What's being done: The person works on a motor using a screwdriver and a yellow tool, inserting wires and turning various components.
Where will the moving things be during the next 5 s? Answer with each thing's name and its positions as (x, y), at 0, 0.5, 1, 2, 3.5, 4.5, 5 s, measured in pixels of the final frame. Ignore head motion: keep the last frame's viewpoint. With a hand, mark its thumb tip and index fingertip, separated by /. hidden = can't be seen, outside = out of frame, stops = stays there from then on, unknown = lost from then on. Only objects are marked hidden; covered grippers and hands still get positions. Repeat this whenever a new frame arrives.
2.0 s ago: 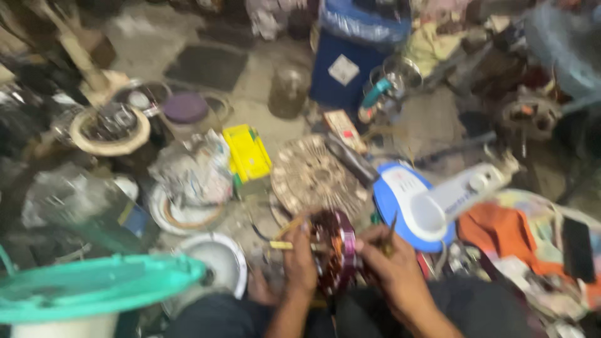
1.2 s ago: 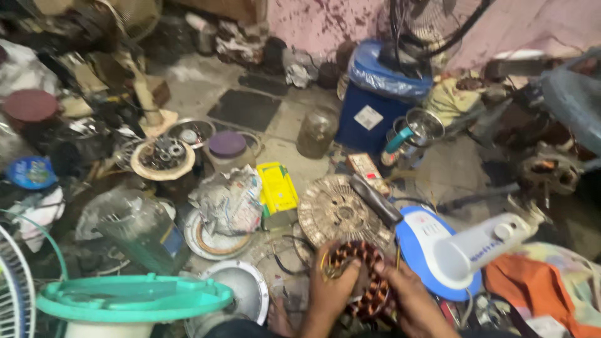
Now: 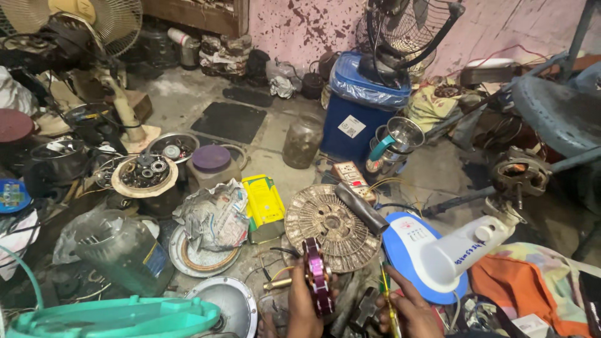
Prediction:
copper-wound fan stator with shaft: (317, 277) (318, 284) (317, 285) (332, 301) (349, 306) (345, 286) (364, 279)
yellow tester screwdriver: (391, 305) (431, 296) (415, 307) (376, 290) (387, 299) (397, 298) (416, 295)
left hand: (299, 262)/(318, 257) (314, 266)/(348, 261) (314, 266)/(344, 260) (320, 295)/(342, 289) (336, 270)/(362, 278) (337, 267)/(319, 257) (341, 278)/(328, 247)
right hand: (395, 291)/(385, 272) (428, 302)/(410, 278) (408, 307)/(406, 294) (356, 282)/(360, 273) (365, 287)/(365, 275) (380, 289)/(373, 280) (407, 283)/(401, 282)

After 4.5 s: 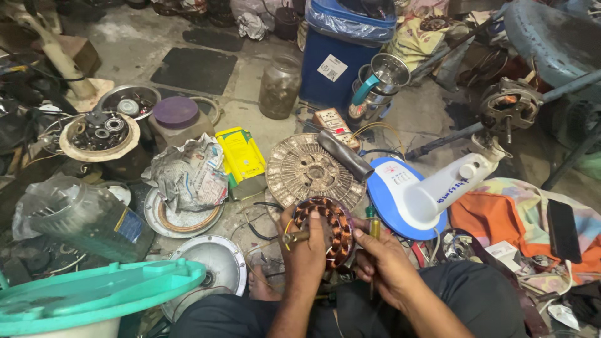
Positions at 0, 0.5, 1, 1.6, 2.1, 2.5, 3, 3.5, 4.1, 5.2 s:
copper-wound fan stator with shaft: (323, 232) (342, 224) (337, 233) (335, 233) (327, 234) (320, 243) (317, 231) (332, 227) (336, 223) (293, 188)
yellow tester screwdriver: (375, 239) (394, 235) (388, 235) (385, 235) (382, 235) (391, 253) (376, 231) (382, 227) (380, 226) (329, 175)
left hand: (314, 215)/(295, 206) (318, 225)/(304, 196) (299, 211)/(316, 208) (297, 211)/(313, 202) (292, 208)/(303, 197) (278, 211)/(294, 198) (276, 209)/(295, 199) (285, 212)/(306, 204) (301, 209)/(313, 210) (265, 179)/(268, 174)
right hand: (358, 232)/(351, 224) (384, 224)/(379, 224) (377, 226)/(365, 216) (376, 226)/(368, 222) (371, 228)/(357, 219) (354, 262)/(350, 234) (355, 226)/(351, 220) (366, 213)/(364, 225) (366, 211)/(362, 225) (319, 178)/(317, 175)

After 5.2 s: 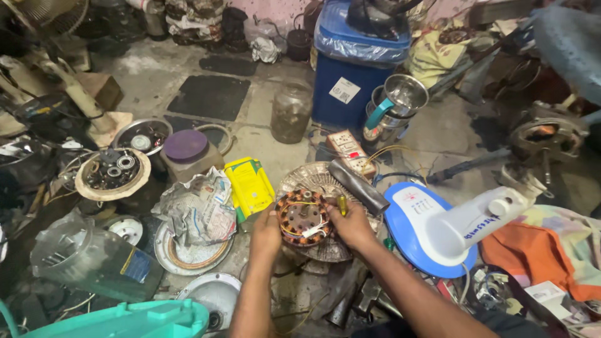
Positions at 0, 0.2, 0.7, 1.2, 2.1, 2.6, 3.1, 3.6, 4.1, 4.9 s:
yellow tester screwdriver: (342, 205) (345, 203) (352, 213) (354, 218) (342, 229) stops
test probe with black lead: hidden hidden hidden hidden hidden hidden hidden hidden (285, 256) (270, 254)
test probe with black lead: hidden hidden hidden hidden hidden hidden hidden hidden (302, 268) (287, 266)
left hand: (273, 211)/(277, 205) (278, 211)/(276, 204) (286, 217)/(278, 202) (260, 215)/(259, 214) (278, 239)/(284, 232) (271, 244)/(271, 233) (241, 247)/(247, 242) (269, 241)/(260, 231) (257, 237)/(257, 235) (263, 269)/(259, 268)
right hand: (330, 208)/(329, 204) (332, 206)/(331, 201) (338, 215)/(338, 205) (338, 220)/(337, 210) (316, 253)/(317, 227) (326, 252)/(324, 256) (326, 251)/(326, 251) (329, 251)/(327, 241) (323, 272)/(319, 271) (286, 277)/(286, 248)

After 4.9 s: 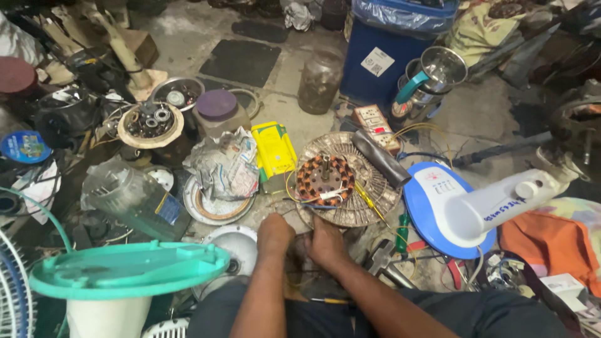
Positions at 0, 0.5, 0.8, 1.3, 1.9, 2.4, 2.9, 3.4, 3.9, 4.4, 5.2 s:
test probe with black lead: (293, 216) (285, 216) (261, 212) (248, 216) (251, 244) (250, 240) (225, 248) (293, 231) (261, 194) (273, 183) (273, 184)
test probe with black lead: (309, 228) (301, 227) (288, 208) (269, 208) (272, 221) (274, 229) (247, 230) (307, 216) (379, 227) (371, 189) (368, 240)
left hand: (286, 229)/(282, 227) (280, 217)/(275, 220) (273, 226)/(281, 227) (259, 235)/(266, 233) (279, 205)/(279, 209) (283, 197)/(278, 200) (269, 204)/(269, 206) (305, 261)/(297, 246) (255, 206)/(253, 203) (267, 196)/(267, 187) (267, 196)/(266, 187)
right hand: (307, 238)/(310, 211) (314, 247)/(311, 242) (310, 256)/(309, 248) (371, 220)/(373, 210) (388, 154)/(399, 155) (393, 147)/(396, 139) (387, 145)/(394, 132) (327, 276)/(323, 260) (383, 251)/(385, 238) (399, 221)/(397, 212) (401, 279)/(404, 275)

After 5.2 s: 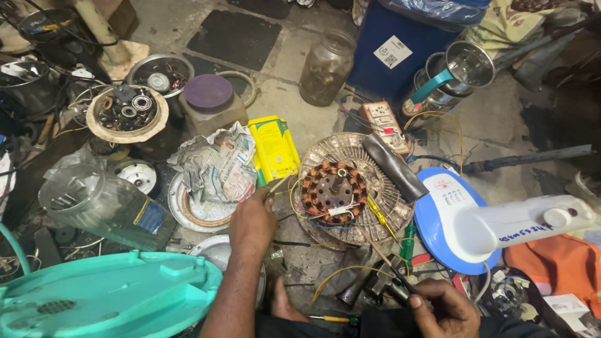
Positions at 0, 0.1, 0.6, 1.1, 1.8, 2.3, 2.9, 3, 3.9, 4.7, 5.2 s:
test probe with black lead: (277, 187) (277, 187) (277, 183) (279, 185) (279, 184) (278, 184) (279, 182) (279, 182) (302, 273) (408, 208) (404, 207)
test probe with black lead: (379, 253) (379, 254) (372, 251) (372, 252) (373, 207) (367, 203) (364, 197) (380, 203) (379, 234) (444, 204) (438, 203)
left hand: (270, 201)/(269, 190) (270, 201)/(269, 190) (267, 201)/(266, 191) (270, 202)/(270, 190) (269, 200)/(268, 190) (269, 201)/(268, 190) (269, 199)/(268, 190) (269, 199)/(268, 189) (302, 252)/(294, 254) (288, 198)/(284, 195) (285, 212)/(284, 216)
right hand: (414, 298)/(418, 294) (412, 298)/(416, 294) (408, 297)/(411, 293) (406, 296)/(410, 292) (404, 244)/(403, 241) (398, 238)/(396, 233) (402, 236)/(399, 232) (403, 235)/(401, 230) (385, 294)/(386, 284) (442, 268)/(437, 257) (441, 265)/(437, 254)

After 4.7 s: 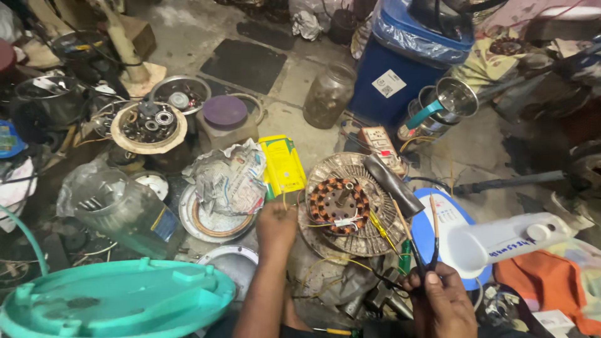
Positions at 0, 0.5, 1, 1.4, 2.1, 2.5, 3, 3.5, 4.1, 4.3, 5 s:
test probe with black lead: (403, 223) (400, 222) (363, 246) (268, 206) (285, 200) (286, 199) (292, 197) (271, 210) (270, 257) (241, 230) (238, 234)
test probe with black lead: (435, 220) (430, 218) (385, 246) (396, 235) (369, 225) (368, 223) (384, 232) (422, 263) (288, 258) (253, 232) (251, 235)
left hand: (295, 211)/(290, 209) (290, 225)/(289, 228) (364, 288)/(363, 283) (253, 221)/(254, 223) (269, 210)/(272, 206) (270, 209)/(272, 206) (272, 209)/(274, 204) (272, 224)/(271, 228) (290, 290)/(285, 286) (253, 264)/(251, 259) (250, 267)/(250, 262)
right hand: (434, 277)/(429, 268) (433, 275)/(430, 265) (392, 298)/(395, 287) (406, 260)/(404, 248) (384, 255)/(381, 242) (387, 254)/(382, 240) (394, 254)/(390, 241) (428, 282)/(427, 270) (370, 308)/(368, 296) (438, 206)/(441, 197) (386, 165)/(395, 164)

